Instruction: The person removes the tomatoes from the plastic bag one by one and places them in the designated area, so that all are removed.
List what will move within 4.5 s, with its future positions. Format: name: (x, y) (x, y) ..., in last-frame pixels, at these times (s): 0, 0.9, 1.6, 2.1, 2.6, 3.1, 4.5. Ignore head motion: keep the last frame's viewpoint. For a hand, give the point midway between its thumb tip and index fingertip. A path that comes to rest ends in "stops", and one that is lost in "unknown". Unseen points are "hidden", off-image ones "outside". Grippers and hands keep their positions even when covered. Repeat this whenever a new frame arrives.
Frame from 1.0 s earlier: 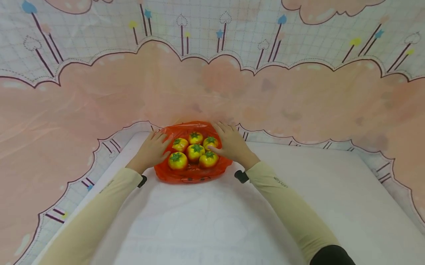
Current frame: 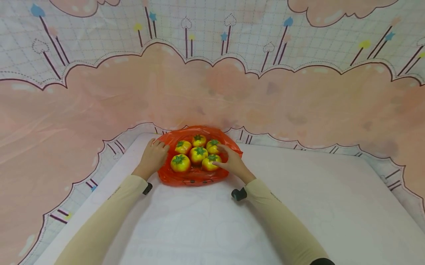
yellow-red tomato: (211, 163) (211, 163) (211, 163) (212, 157) (210, 149) (214, 140) (255, 139)
right hand: (210, 154) (210, 161) (210, 162) (211, 157) (209, 148) (213, 140) (253, 139)

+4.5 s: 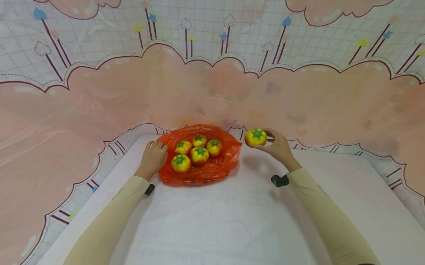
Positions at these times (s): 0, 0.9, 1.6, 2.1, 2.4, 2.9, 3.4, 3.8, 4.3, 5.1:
yellow-red tomato: (256, 138) (269, 149) (269, 154) (269, 156) stops
right hand: (253, 138) (267, 149) (268, 153) (269, 156) (268, 158) (268, 158) (269, 157) (270, 154) (270, 151) (270, 143)

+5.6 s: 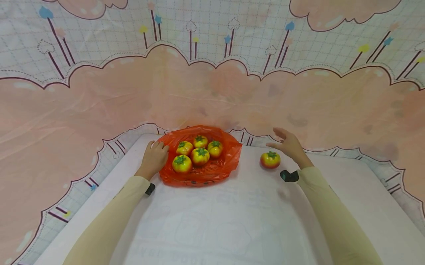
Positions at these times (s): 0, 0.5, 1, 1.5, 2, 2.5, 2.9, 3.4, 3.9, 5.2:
right hand: (266, 136) (255, 128) (243, 122) (227, 121) (215, 125) (206, 135) (206, 141) (208, 144) (210, 145) (213, 148)

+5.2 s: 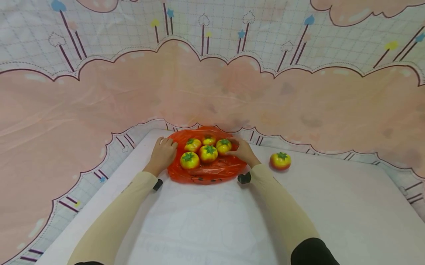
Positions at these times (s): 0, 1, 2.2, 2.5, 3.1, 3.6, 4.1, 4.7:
yellow-red tomato: (224, 146) (224, 147) (223, 148) (224, 148) (225, 147) (227, 145) (228, 142) (230, 140)
right hand: (222, 146) (221, 147) (221, 148) (221, 148) (223, 147) (225, 145) (226, 142) (229, 140)

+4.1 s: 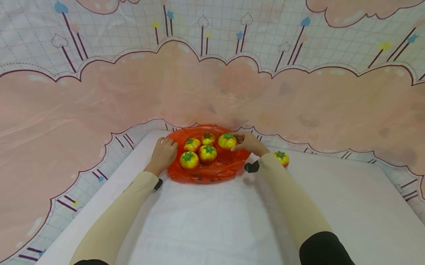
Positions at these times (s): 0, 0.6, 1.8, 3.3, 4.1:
yellow-red tomato: (227, 141) (229, 139) (251, 125) (290, 136) (303, 147)
right hand: (226, 141) (228, 139) (250, 125) (288, 135) (302, 147)

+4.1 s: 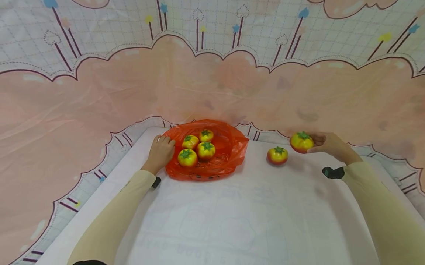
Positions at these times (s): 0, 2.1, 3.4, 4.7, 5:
yellow-red tomato: (301, 142) (301, 157) stops
right hand: (300, 142) (298, 156) (300, 157) (302, 155) (305, 152)

